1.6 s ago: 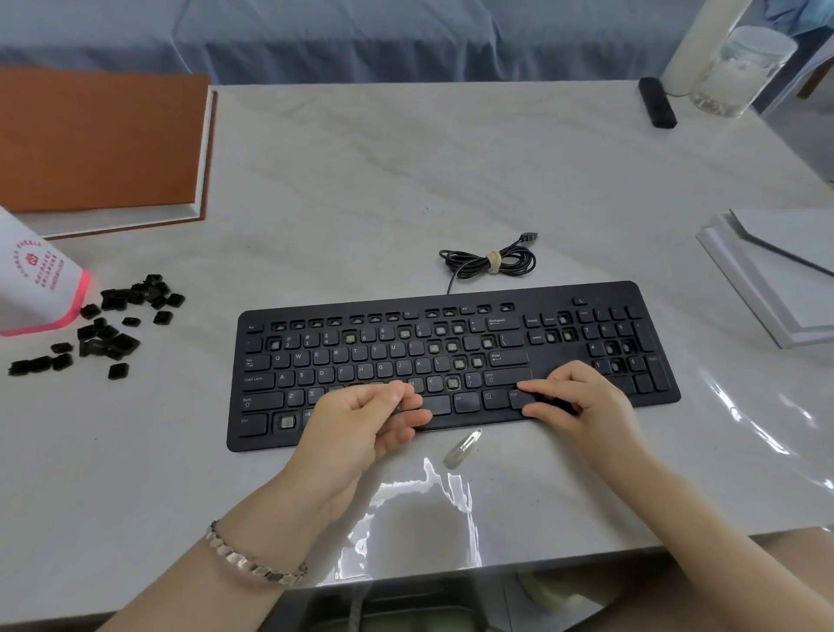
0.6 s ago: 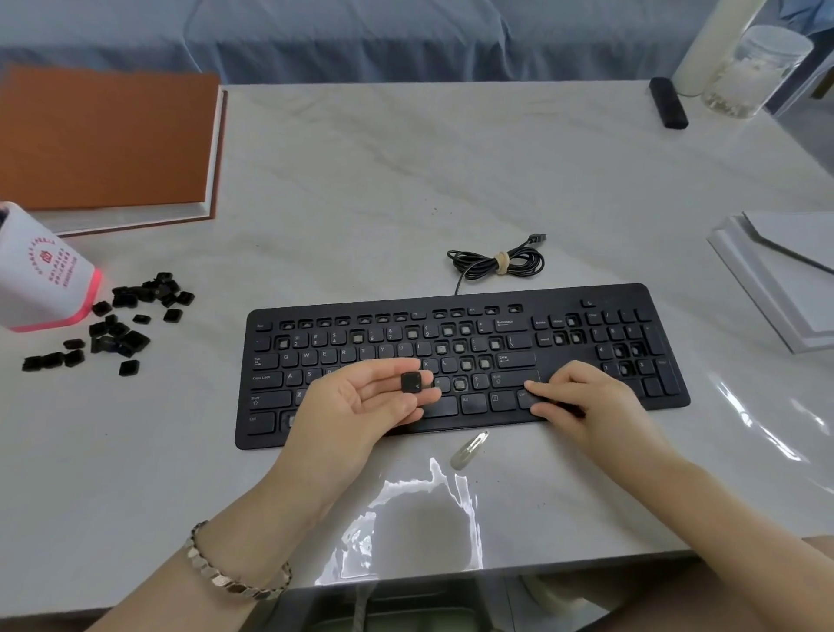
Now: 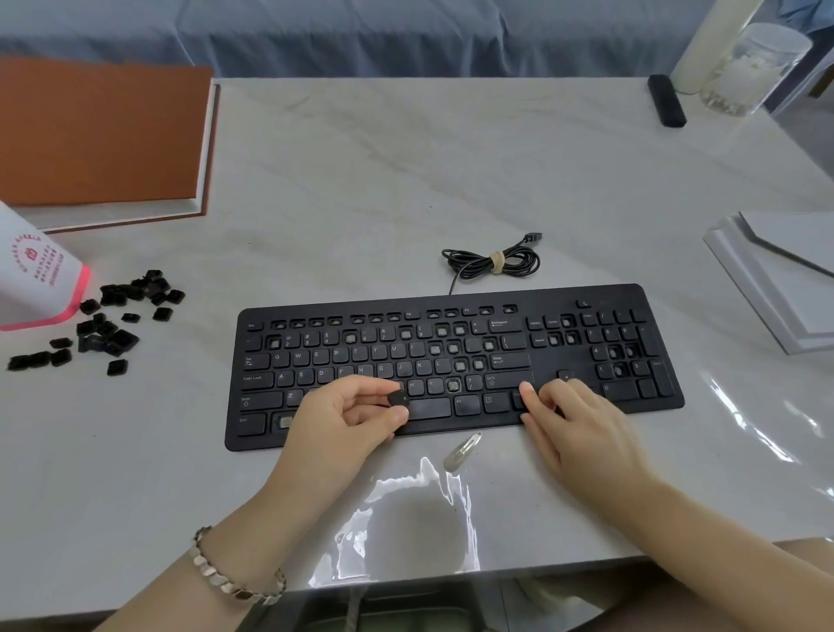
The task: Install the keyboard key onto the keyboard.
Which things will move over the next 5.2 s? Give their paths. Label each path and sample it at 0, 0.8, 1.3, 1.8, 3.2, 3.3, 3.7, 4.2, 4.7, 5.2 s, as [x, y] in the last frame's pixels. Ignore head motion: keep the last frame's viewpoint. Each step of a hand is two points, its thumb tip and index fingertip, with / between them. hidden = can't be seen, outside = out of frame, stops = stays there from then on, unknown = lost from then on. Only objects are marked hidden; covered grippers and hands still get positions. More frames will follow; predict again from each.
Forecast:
small black keycap: [397, 397] [425, 393] [498, 370] [478, 359] [451, 383] [452, 382] [469, 382] stops
black Home keycap: hidden hidden hidden hidden hidden hidden hidden [426, 360] [415, 370] [524, 371]
left hand: [406, 413]/[405, 388] [432, 406]/[430, 383] [372, 392]/[362, 353] stops
right hand: [532, 394]/[528, 385] [427, 385]/[418, 383] [479, 374]/[471, 359] [469, 360]/[464, 343] [452, 395]/[453, 381] [457, 396]/[450, 380] [456, 370]/[455, 355] [412, 382]/[426, 316] [395, 394]/[406, 325] [509, 379]/[511, 360]

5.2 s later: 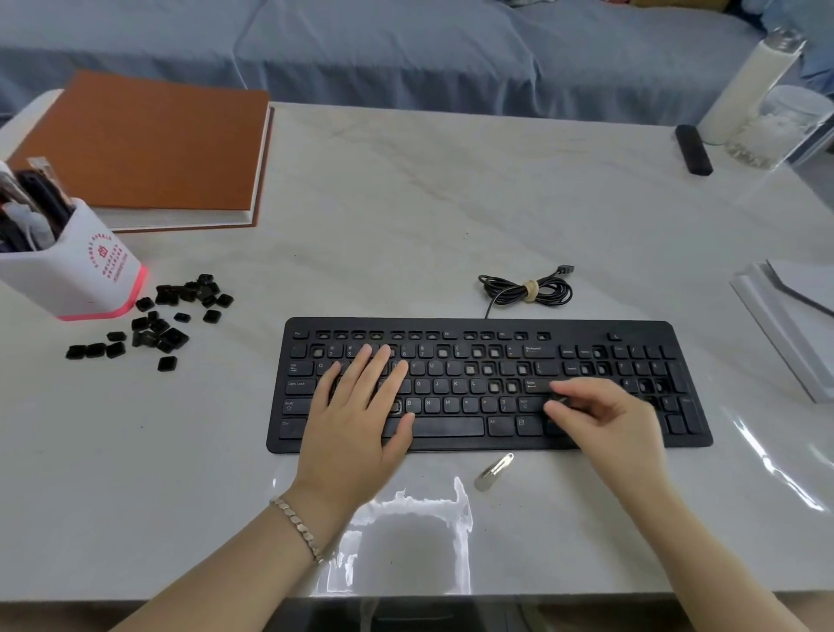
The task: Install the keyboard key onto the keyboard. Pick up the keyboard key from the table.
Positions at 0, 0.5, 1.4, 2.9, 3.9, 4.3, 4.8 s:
black Home keycap: [559, 397] [603, 362] [584, 351] stops
black Windows keycap: hidden hidden hidden [170, 347] [173, 367] [243, 399] [306, 409]
small black keycap: hidden hidden hidden hidden [237, 333] [314, 348] [426, 398]
left hand: [405, 407]/[398, 367] [406, 405]/[399, 367] [405, 406]/[397, 366] [171, 352]/[168, 350] [175, 364]/[184, 350] [244, 399]/[259, 376] [318, 424]/[318, 395]
right hand: [543, 404]/[547, 386] [585, 373]/[595, 356] [600, 381]/[601, 363] [224, 328]/[218, 326] [237, 331]/[205, 329] [316, 359]/[308, 331] [416, 411]/[403, 387]

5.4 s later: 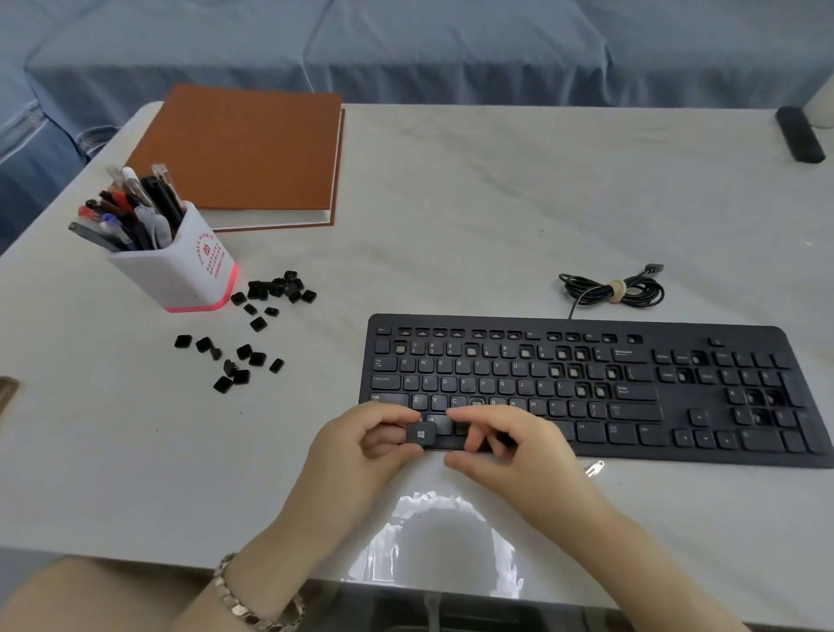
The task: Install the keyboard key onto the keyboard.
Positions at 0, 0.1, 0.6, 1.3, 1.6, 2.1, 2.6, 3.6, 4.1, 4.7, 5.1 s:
black Windows keycap: [421, 434] [433, 441] [487, 425] [411, 423] [409, 424] [405, 424] [411, 421] [412, 423] [412, 423] hidden hidden
small black keycap: hidden hidden hidden hidden hidden hidden hidden [509, 405] [511, 422] [651, 410] [635, 384]
left hand: [422, 450]/[424, 418] [430, 455]/[439, 425] [393, 416]/[396, 363] [390, 412]/[376, 361] [387, 408]/[377, 361] [390, 409]/[377, 363] [385, 407]/[376, 363] [410, 405]/[378, 359] [396, 404]/[378, 358] [483, 396]/[471, 360] [481, 397]/[471, 359]
right hand: [440, 453]/[441, 414] [433, 457]/[425, 421] [486, 437]/[482, 410] [413, 439]/[411, 416] [411, 429]/[407, 407] [404, 432]/[403, 413] [417, 432]/[413, 410] [492, 410]/[500, 372] [500, 435]/[514, 387] [630, 419]/[636, 397] [627, 393]/[620, 367]

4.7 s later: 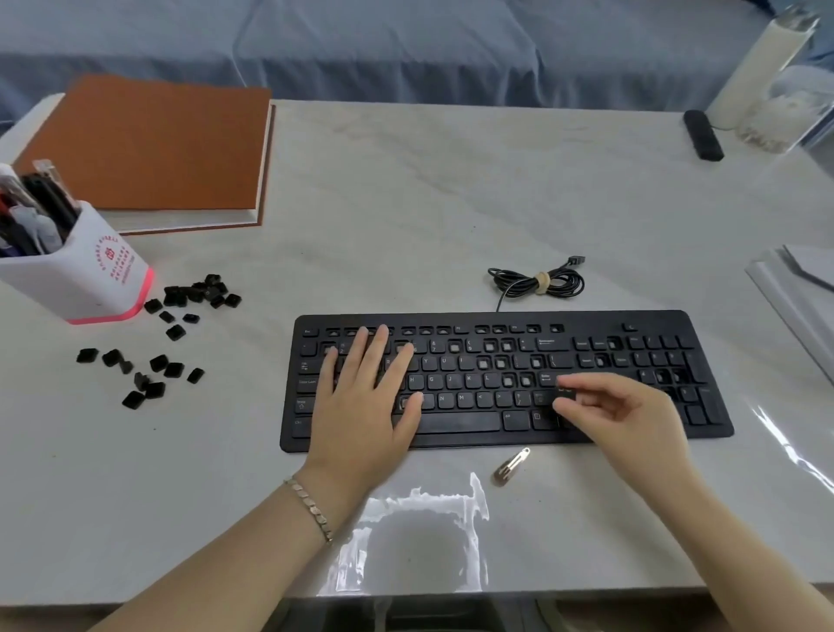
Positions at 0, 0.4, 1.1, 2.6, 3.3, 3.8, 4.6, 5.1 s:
small black keycap: [566, 395] [552, 371] [544, 368] [518, 378] [537, 368] [528, 373] stops
right hand: [549, 405]/[551, 383] [547, 380]/[538, 355] [533, 380]/[536, 352] [503, 382]/[497, 370] [533, 370]/[530, 366] [527, 366]/[519, 368] [524, 373]/[515, 358] [525, 369]/[523, 369]

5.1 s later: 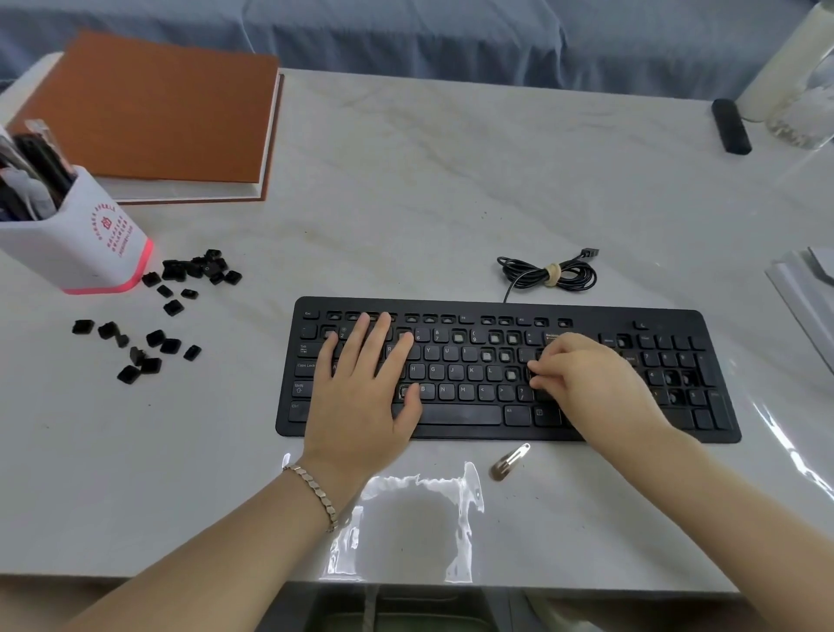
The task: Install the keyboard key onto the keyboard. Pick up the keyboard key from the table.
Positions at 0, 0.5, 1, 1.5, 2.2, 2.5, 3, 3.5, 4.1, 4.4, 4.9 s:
black Page Up keycap: hidden hidden hidden hidden [194, 357] [197, 350] [285, 343] [370, 370] [413, 390] [438, 398] [603, 410]
small black keycap: hidden hidden hidden hidden hidden hidden [332, 368] [428, 382] [481, 400] [505, 405] hidden
handful of black keycaps: hidden hidden [121, 366] [105, 372] [131, 371] [143, 371] [166, 371] hidden hidden hidden hidden
left hand: [408, 382]/[403, 341] [408, 383]/[403, 343] [287, 349]/[293, 310] [151, 363]/[147, 356] [100, 344]/[97, 403] [95, 328]/[116, 396] [212, 341]/[211, 342] [354, 356]/[372, 365] [420, 395]/[419, 408] [432, 393]/[427, 431] [444, 403]/[472, 413]
right hand: [530, 363]/[528, 363] [536, 377]/[527, 377] [391, 375]/[381, 371] [207, 359]/[205, 349] [214, 347]/[223, 346] [228, 356]/[211, 353] [302, 342]/[286, 338] [378, 380]/[363, 353] [395, 414]/[400, 366] [415, 417]/[421, 395] [572, 412]/[577, 402]

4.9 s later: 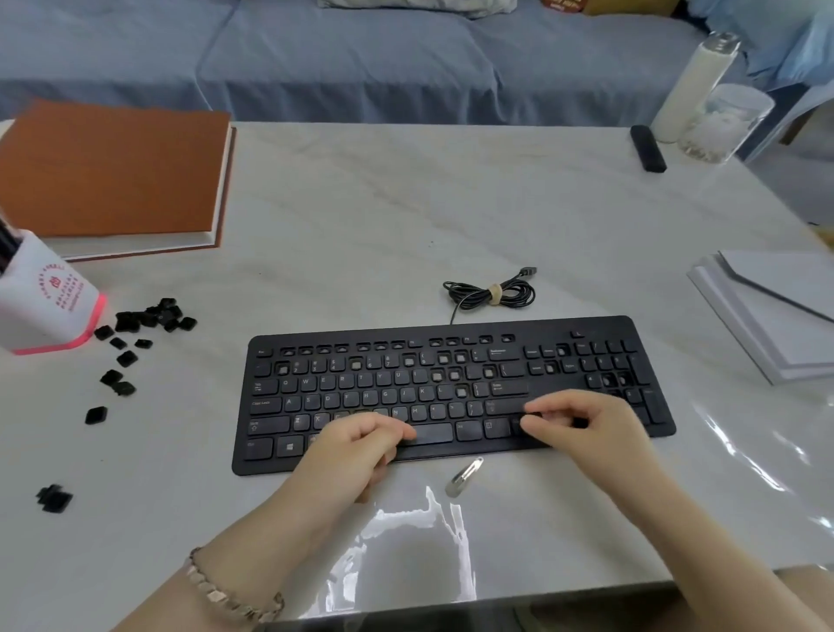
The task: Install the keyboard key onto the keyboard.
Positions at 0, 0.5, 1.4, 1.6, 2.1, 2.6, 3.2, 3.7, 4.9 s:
black Page Up keycap: [534, 416] [578, 398] [565, 344] [563, 347] [563, 348] [564, 348] [564, 346] [564, 346] hidden
small black keycap: hidden hidden hidden hidden hidden hidden [500, 384] [477, 381] [491, 360]
left hand: [392, 425]/[419, 432] [408, 421]/[432, 430] [404, 412]/[427, 418] [399, 414]/[422, 416] [394, 419]/[418, 420] [380, 420]/[416, 401] [381, 414]/[387, 401] [378, 405]/[386, 416] [373, 372]/[385, 373]
right hand: [513, 420]/[514, 410] [574, 406]/[569, 386] [559, 347]/[555, 332] [557, 348]/[551, 334] [561, 350]/[553, 337] [563, 361]/[563, 347] [493, 389]/[488, 361] [461, 408]/[466, 361] [481, 364]/[480, 355]

